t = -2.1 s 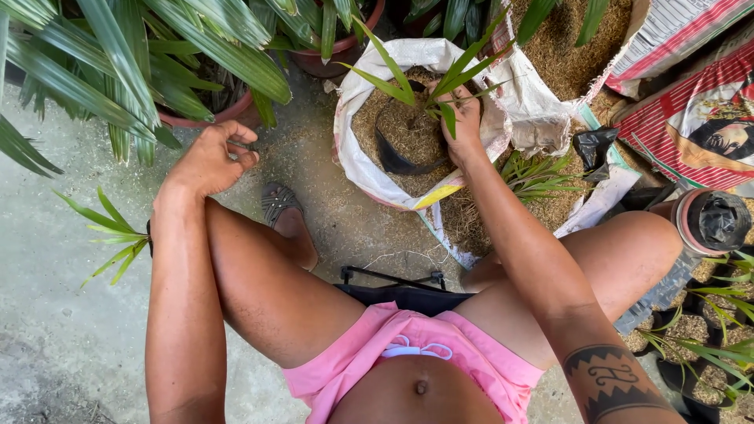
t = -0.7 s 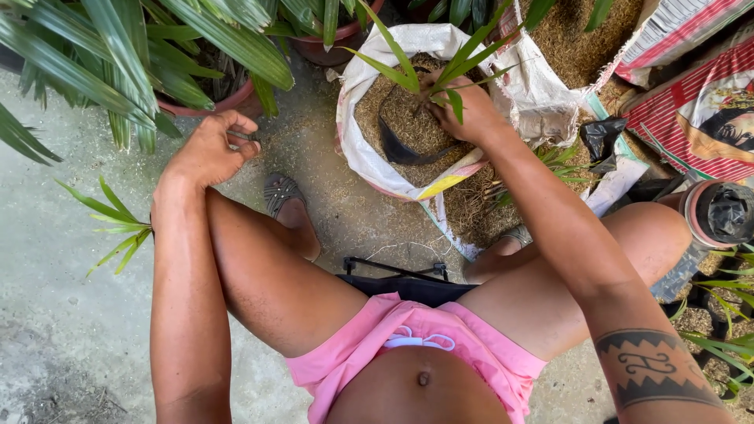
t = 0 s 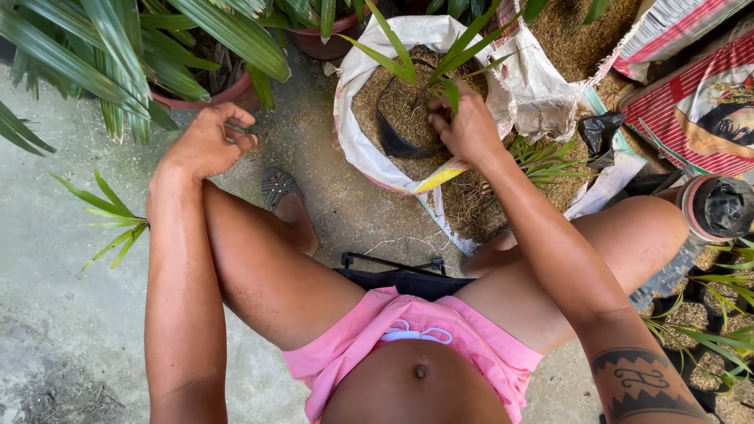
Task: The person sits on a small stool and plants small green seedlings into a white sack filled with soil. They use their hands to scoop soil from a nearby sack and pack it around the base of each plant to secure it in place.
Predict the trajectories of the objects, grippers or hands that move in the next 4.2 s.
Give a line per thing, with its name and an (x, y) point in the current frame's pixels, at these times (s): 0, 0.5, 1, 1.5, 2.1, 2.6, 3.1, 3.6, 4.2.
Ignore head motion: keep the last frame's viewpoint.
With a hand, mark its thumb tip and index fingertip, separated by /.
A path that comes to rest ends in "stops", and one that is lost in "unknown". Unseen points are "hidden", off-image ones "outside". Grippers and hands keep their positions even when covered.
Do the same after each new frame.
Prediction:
right hand: (432, 122)/(429, 114) (429, 118)/(427, 114) (428, 121)/(426, 115) (436, 133)/(437, 121) (727, 301)/(728, 303) (690, 220)/(708, 209) (427, 133)/(430, 115) (439, 107)/(410, 81) (423, 123)/(415, 116)

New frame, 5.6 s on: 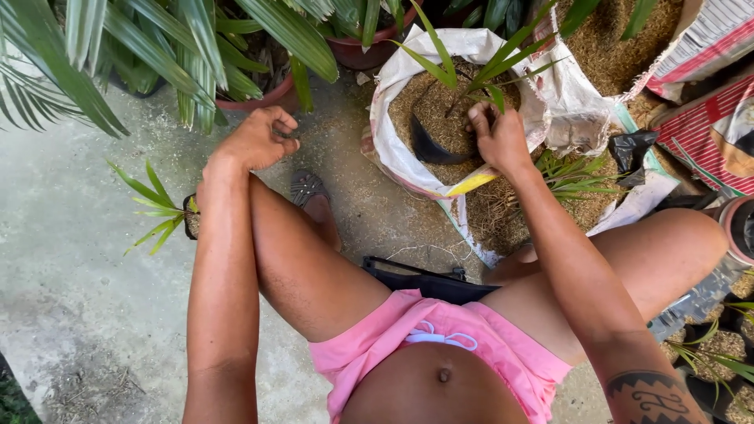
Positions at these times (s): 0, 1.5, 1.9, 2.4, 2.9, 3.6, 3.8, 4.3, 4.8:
right hand: (471, 116)/(470, 123) (733, 313)/(716, 323) (742, 297)/outside (489, 134)/(487, 127) (459, 105)/(454, 83) (411, 152)/(418, 129) (389, 145)/(411, 106) (403, 161)/(417, 134) (427, 161)/(437, 141)

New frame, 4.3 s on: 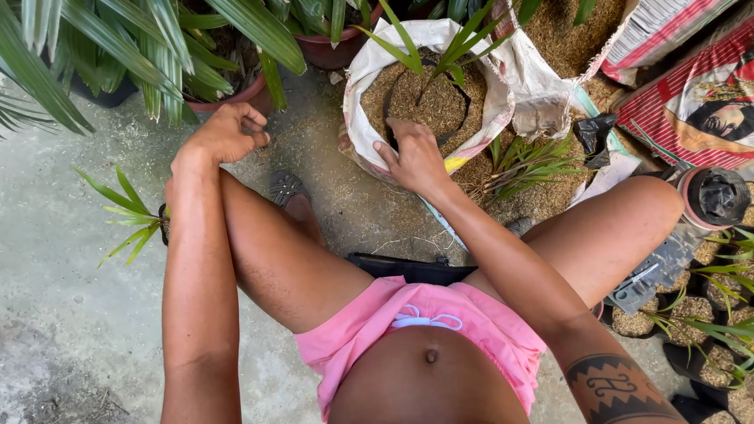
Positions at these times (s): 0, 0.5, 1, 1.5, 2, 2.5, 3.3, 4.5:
right hand: (377, 148)/(389, 122) (401, 148)/(409, 128) (407, 154)/(413, 137) (414, 148)/(425, 131) (417, 157)/(419, 142) (416, 151)/(435, 127) (440, 97)/(416, 87) (444, 122)/(429, 109)

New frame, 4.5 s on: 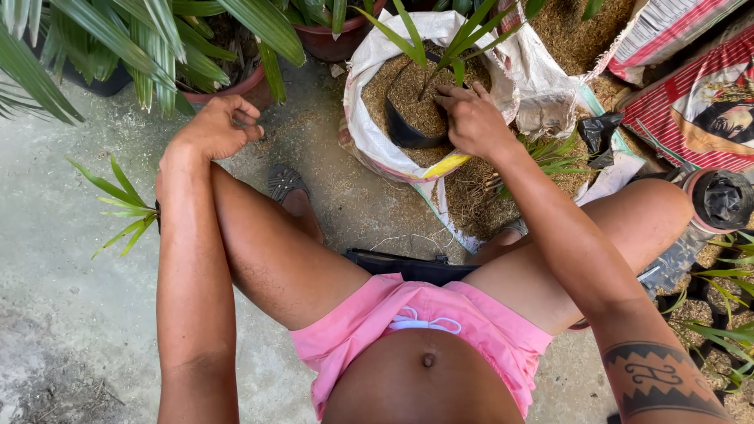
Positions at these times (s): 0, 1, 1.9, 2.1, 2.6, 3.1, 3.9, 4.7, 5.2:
left hand: (261, 134)/(256, 119) (259, 134)/(256, 118) (261, 135)/(256, 119) (260, 135)/(256, 119) (261, 135)/(256, 119) (261, 135)/(256, 120) (259, 133)/(259, 120) (368, 80)/(364, 78) (394, 75)/(395, 84)
right hand: (449, 117)/(433, 103) (393, 147)/(401, 128) (442, 146)/(439, 138) (438, 147)/(434, 143) (430, 148)/(430, 144) (400, 139)/(401, 135) (373, 108)/(389, 82) (462, 95)/(440, 81) (438, 92)/(404, 76)

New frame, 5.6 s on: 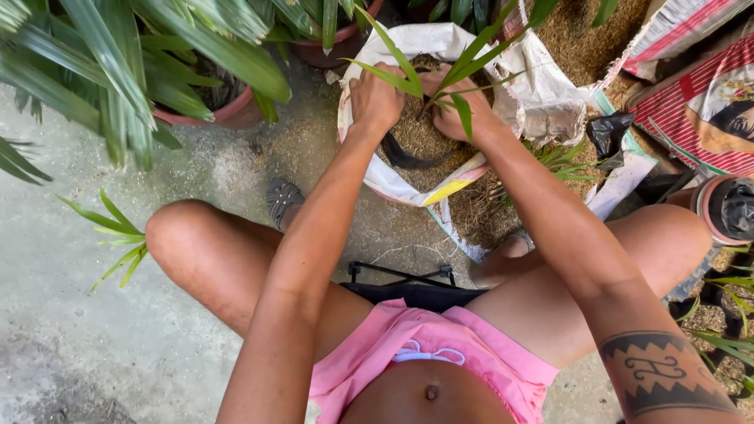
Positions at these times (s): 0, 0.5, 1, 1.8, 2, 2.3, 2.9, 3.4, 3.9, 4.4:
left hand: (400, 94)/(405, 82) (406, 88)/(414, 81) (413, 82)/(421, 79) (423, 74)/(425, 82) (424, 74)/(427, 76) (363, 91)/(362, 76) (468, 132)/(457, 95) (459, 120)/(446, 98) (469, 123)/(457, 102) (476, 118)/(451, 103)
right hand: (438, 104)/(408, 88) (448, 111)/(420, 86) (450, 121)/(435, 106) (461, 131)/(441, 108) (458, 125)/(444, 103) (486, 106)/(478, 105) (475, 121)/(470, 122) (475, 124)/(468, 126) stops

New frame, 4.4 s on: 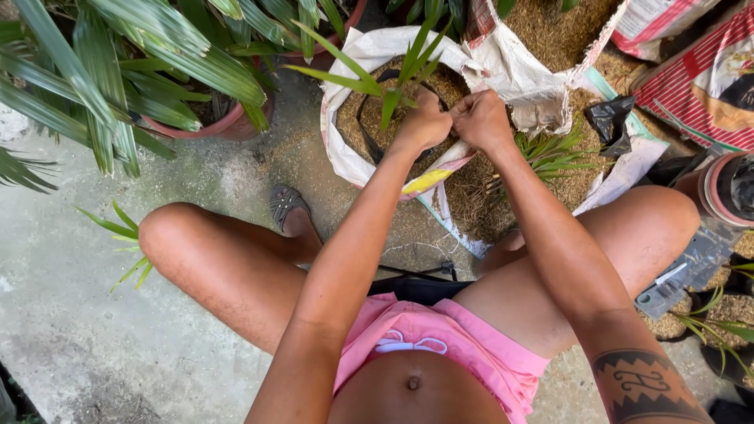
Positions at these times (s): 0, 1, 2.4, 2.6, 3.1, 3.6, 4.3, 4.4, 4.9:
left hand: (447, 111)/(425, 99) (417, 161)/(418, 157) (387, 161)/(388, 160) (381, 157)/(379, 152) (365, 144)/(368, 142) (348, 129)/(356, 126) (363, 111)/(361, 117) (362, 111)/(361, 116) (374, 99)/(372, 95)
right hand: (454, 121)/(447, 125) (432, 159)/(427, 153) (404, 166)/(402, 165) (394, 165)/(391, 156) (377, 161)/(378, 148) (362, 154)/(371, 138) (345, 168)/(363, 120) (344, 168)/(360, 119) (430, 124)/(406, 100)

